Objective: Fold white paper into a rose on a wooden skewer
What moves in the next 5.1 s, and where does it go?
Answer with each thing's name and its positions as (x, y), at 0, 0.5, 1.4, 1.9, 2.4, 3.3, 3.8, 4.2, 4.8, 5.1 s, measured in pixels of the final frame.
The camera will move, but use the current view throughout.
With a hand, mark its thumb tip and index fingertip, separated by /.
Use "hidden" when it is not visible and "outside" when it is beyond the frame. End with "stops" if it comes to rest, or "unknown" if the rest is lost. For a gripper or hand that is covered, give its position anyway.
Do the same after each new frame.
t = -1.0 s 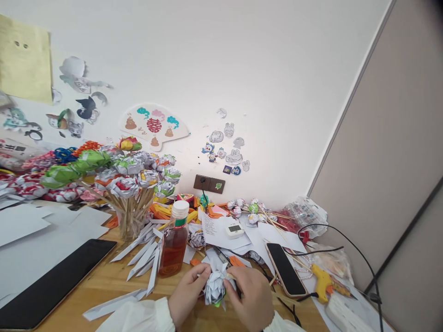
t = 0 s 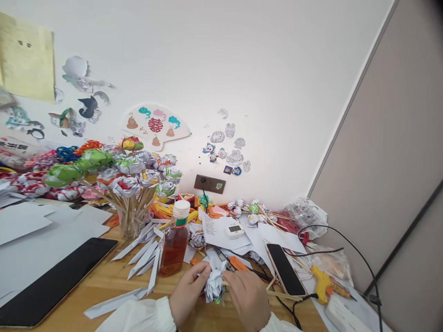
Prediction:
left hand: (216, 267)/(213, 278) (217, 269)/(213, 283) (215, 265)/(209, 279) (215, 266)/(210, 278) (215, 265)/(209, 280) (215, 265)/(210, 279) (215, 265)/(209, 279) (212, 263)/(210, 274) (209, 276)/(213, 264) (211, 269)/(214, 262)

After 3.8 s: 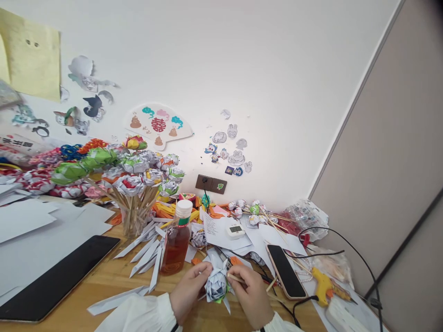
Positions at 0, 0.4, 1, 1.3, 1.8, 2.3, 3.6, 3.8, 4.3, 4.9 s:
bare wooden skewer: (262, 293) (264, 292) (268, 295) (268, 295) (270, 298) (265, 296) (274, 302) (273, 302) (272, 303) (271, 305)
left hand: (216, 264)/(211, 278) (214, 262)/(211, 274) (211, 276)/(214, 263) (212, 268)/(216, 262) (219, 269)/(217, 257) (216, 265)/(219, 256) (218, 267)/(217, 259) (218, 266)/(217, 260) (217, 265)/(217, 259) (216, 265)/(216, 255)
right hand: (230, 276)/(226, 282) (236, 272)/(232, 274) (230, 275)/(227, 278) (229, 276)/(227, 279) (232, 276)/(227, 278) (229, 276)/(230, 278) (234, 278)/(228, 273) stops

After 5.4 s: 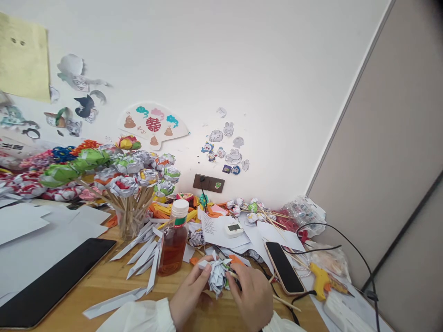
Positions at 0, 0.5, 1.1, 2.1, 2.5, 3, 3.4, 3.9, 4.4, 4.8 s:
left hand: (212, 263)/(215, 254) (213, 265)/(214, 256) (215, 264)/(217, 255) (213, 264)/(215, 259) (211, 261)/(210, 275) (216, 265)/(213, 278) stops
right hand: (232, 274)/(231, 267) (232, 277)/(227, 273) (233, 274)/(227, 269) (230, 275)/(226, 271) (232, 277)/(228, 277) (226, 280)/(224, 280) (226, 279)/(223, 280) (225, 279)/(221, 279) (226, 276)/(224, 275) (228, 276)/(224, 277)

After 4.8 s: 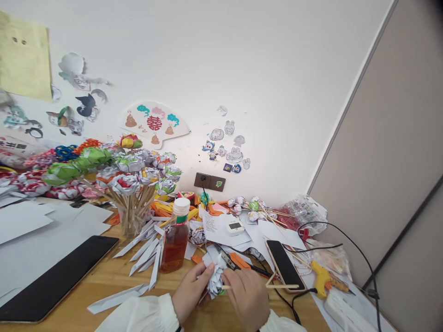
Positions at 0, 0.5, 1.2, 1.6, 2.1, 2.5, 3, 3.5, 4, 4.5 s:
white paper rose on a skewer: (216, 280) (216, 281) (215, 281) (215, 281) (216, 279) (217, 283) (220, 270) (216, 275) stops
bare wooden skewer: (263, 287) (262, 287) (262, 287) (262, 285) (259, 288) (261, 288) (268, 284) (268, 287) (271, 293) (273, 292)
left hand: (217, 263)/(214, 277) (218, 264)/(213, 279) (219, 264)/(214, 279) (219, 265)/(215, 276) (218, 265)/(217, 274) (220, 270)/(220, 277) (213, 261)/(217, 254) (215, 263)/(218, 260) (214, 264)/(218, 257) (215, 262)/(216, 255)
right hand: (229, 274)/(225, 274) (230, 273)/(224, 273) (228, 273)/(223, 270) (228, 274)/(222, 270) (227, 272)/(223, 274) (224, 276)/(226, 272) (237, 269)/(228, 264) (230, 275)/(226, 271) (231, 276)/(227, 275) (230, 271)/(227, 270)

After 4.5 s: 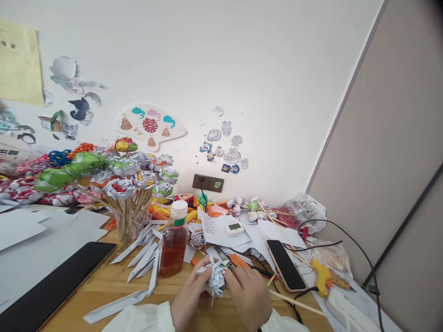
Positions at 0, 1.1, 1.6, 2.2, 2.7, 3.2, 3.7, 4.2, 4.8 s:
white paper rose on a skewer: (217, 279) (216, 280) (216, 279) (217, 277) (217, 279) (217, 280) (216, 277) (210, 290) (210, 292)
bare wooden skewer: (274, 293) (273, 299) (269, 292) (267, 289) (268, 284) (267, 285) (263, 288) (262, 281) (265, 294)
left hand: (214, 264)/(215, 257) (212, 266)/(214, 260) (212, 266)/(213, 258) (212, 265)/(214, 259) (213, 266)/(214, 260) (213, 267)/(214, 261) (213, 263)/(214, 272) (218, 270)/(216, 283) (215, 266)/(215, 279)
right hand: (230, 273)/(227, 272) (230, 274)/(225, 274) (229, 278)/(226, 272) (230, 274)/(224, 272) (231, 275)/(226, 271) (230, 276)/(226, 274) (237, 279)/(230, 273) (221, 292)/(216, 288) (221, 289)/(216, 291)

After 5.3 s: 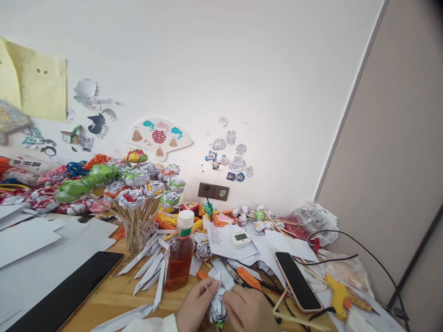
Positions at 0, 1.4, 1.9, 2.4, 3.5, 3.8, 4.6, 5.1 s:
left hand: (223, 280)/(222, 291) (225, 280)/(227, 284) (225, 281)/(227, 287) (226, 281)/(227, 291) (225, 282)/(225, 293) (224, 282)/(227, 291) (227, 284)/(227, 294) (228, 288)/(228, 292)
right hand: (229, 300)/(226, 305) (231, 295)/(228, 301) (232, 298)/(226, 297) (233, 298)/(228, 300) (234, 299)/(228, 302) (233, 298)/(231, 302) (232, 296)/(231, 297) (232, 297)/(233, 302)

